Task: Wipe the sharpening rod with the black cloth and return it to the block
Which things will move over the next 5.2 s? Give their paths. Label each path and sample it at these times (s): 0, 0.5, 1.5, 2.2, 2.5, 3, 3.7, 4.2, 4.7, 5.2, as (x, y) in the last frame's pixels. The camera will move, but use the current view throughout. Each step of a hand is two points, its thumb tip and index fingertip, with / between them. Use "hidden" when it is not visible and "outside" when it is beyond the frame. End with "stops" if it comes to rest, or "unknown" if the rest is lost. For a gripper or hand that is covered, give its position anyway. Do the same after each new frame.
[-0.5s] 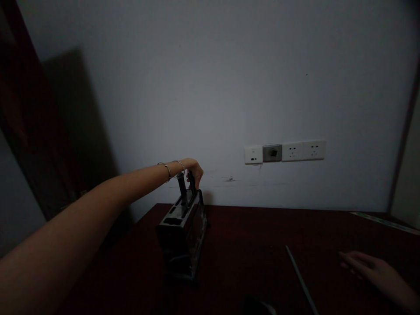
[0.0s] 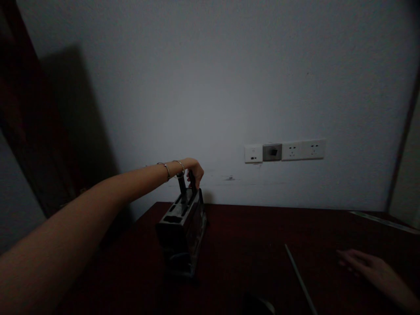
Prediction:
steel sharpening rod: (306, 291) (306, 291) (306, 291) (306, 291) (306, 291) (306, 291) (308, 296) (307, 292) (306, 291) (303, 266)
left hand: (196, 189)/(194, 186) (203, 188)/(198, 185) (252, 175)/(252, 174) (248, 230)/(254, 228) (242, 237)/(249, 237) (241, 239)/(249, 240) stops

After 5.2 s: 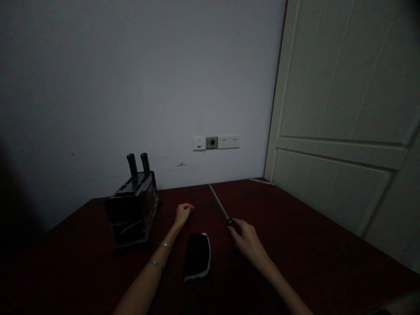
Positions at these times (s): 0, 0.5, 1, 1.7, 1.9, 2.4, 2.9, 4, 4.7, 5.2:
steel sharpening rod: (226, 216) (225, 208) (227, 212) (224, 218) (223, 220) (221, 219) (220, 218) (218, 222) (217, 224) (216, 225)
black cloth with white edge: (197, 255) (197, 255) (197, 255) (197, 255) (197, 255) (197, 255) (202, 256) (196, 184) (204, 194) (205, 198)
left hand: (189, 209)/(194, 209) (189, 209)/(194, 209) (189, 210)/(195, 210) (190, 210)/(195, 210) (190, 210)/(195, 210) (191, 211)/(196, 211) (210, 285)/(211, 243) (195, 180)/(199, 183) (208, 191)/(212, 194) (209, 197)/(213, 194)
right hand: (230, 227)/(229, 221) (224, 212)/(228, 216) (225, 212)/(225, 220) (225, 219)/(222, 227) (223, 220)/(221, 228) (221, 218)/(220, 228) (220, 217)/(220, 229) (219, 222)/(219, 233) (216, 221)/(217, 234) (215, 223)/(217, 235)

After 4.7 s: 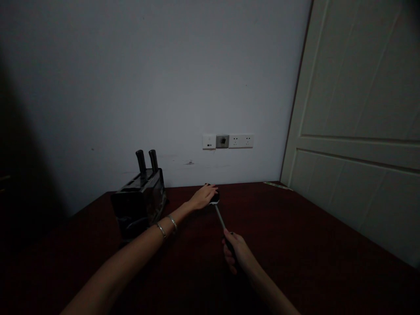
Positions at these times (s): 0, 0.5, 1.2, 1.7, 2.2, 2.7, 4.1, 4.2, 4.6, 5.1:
black cloth with white edge: (212, 194) (212, 199) (211, 202) (211, 202) (214, 205) (219, 210) (224, 212) (225, 212) (231, 208) (191, 177)
left hand: (215, 192)/(220, 195) (217, 198)/(221, 195) (214, 201)/(219, 196) (214, 202)/(219, 198) (218, 206)/(222, 200) (225, 214)/(229, 206) (237, 225)/(239, 226) (238, 223)/(234, 228) (238, 204)/(236, 210) (189, 171)/(192, 177)
right hand: (222, 225)/(223, 239) (222, 227)/(223, 241) (220, 228)/(223, 243) (219, 229)/(222, 243) (221, 228)/(223, 241) (223, 227)/(226, 240) (231, 239)/(232, 241) (230, 240)/(231, 241) (225, 235)/(229, 237) (226, 226)/(229, 234)

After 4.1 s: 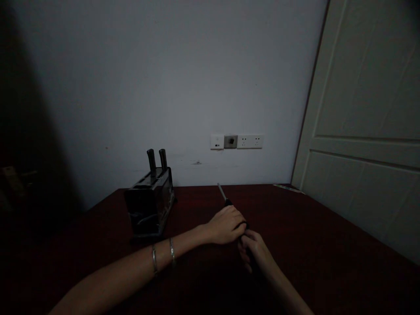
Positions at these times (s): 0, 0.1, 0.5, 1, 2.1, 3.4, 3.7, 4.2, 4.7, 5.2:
black cloth with white edge: (233, 213) (233, 213) (239, 209) (200, 177) (207, 217) (208, 216) (208, 216) (208, 216) (208, 215) (201, 210)
left hand: (247, 227)/(248, 228) (247, 225)/(243, 230) (247, 205)/(245, 212) (197, 170)/(200, 177) (209, 206)/(211, 213) (209, 207)/(212, 214) (209, 207)/(212, 214) (210, 208)/(212, 214) (217, 218)/(216, 217) (212, 224)/(216, 215)
right hand: (239, 241)/(241, 243) (239, 242)/(239, 242) (233, 236)/(237, 238) (235, 227)/(237, 235) (233, 226)/(236, 241) (234, 226)/(244, 234) (235, 223)/(240, 231) (239, 220)/(231, 232) (240, 222)/(233, 233) (239, 224)/(236, 236)

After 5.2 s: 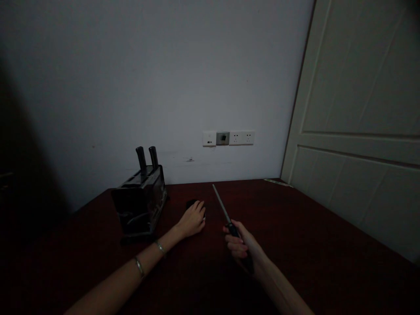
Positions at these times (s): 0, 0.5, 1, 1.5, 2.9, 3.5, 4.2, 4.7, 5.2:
steel sharpening rod: (228, 219) (227, 220) (226, 222) (221, 226) (221, 223) (226, 215) (222, 214) (222, 215) (224, 209)
black cloth with white edge: (194, 207) (193, 197) (212, 195) (206, 200) (222, 224) (195, 184) (200, 200) (208, 201) (217, 218)
left hand: (205, 220)/(208, 211) (194, 196)/(194, 197) (214, 202)/(220, 194) (209, 194)/(207, 201) (227, 214)/(221, 223) (185, 172)/(191, 180) (199, 195)/(200, 195) (209, 198)/(209, 202) (223, 224)/(224, 218)
right hand: (230, 218)/(227, 230) (229, 221)/(227, 232) (229, 223)/(225, 234) (225, 227)/(221, 240) (230, 243)/(222, 239) (228, 234)/(221, 227) (220, 231)/(216, 228) (220, 230)/(216, 230) (221, 227)/(225, 234)

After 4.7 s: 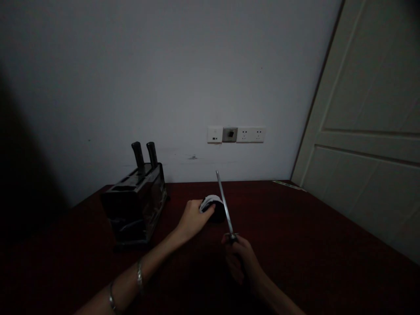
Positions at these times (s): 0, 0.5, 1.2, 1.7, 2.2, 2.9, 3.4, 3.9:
steel sharpening rod: (230, 225) (232, 218) (230, 217) (229, 218) (227, 218) (226, 216) (223, 213) (221, 213)
black cloth with white edge: (213, 207) (224, 231) (229, 234) (230, 236) (224, 233) (220, 229) (218, 224) (221, 225)
left hand: (214, 205)/(214, 209) (232, 240)/(233, 231) (227, 241)/(236, 233) (230, 244)/(237, 235) (227, 239)/(232, 232) (220, 231)/(222, 224) (220, 228)/(221, 225) (222, 228)/(227, 221)
right hand: (227, 244)/(222, 243) (229, 241)/(232, 248) (228, 241)/(228, 240) (227, 244)/(229, 246) (232, 236)/(232, 256) (228, 238)/(228, 242) (228, 230)/(226, 231) (227, 235)/(232, 234)

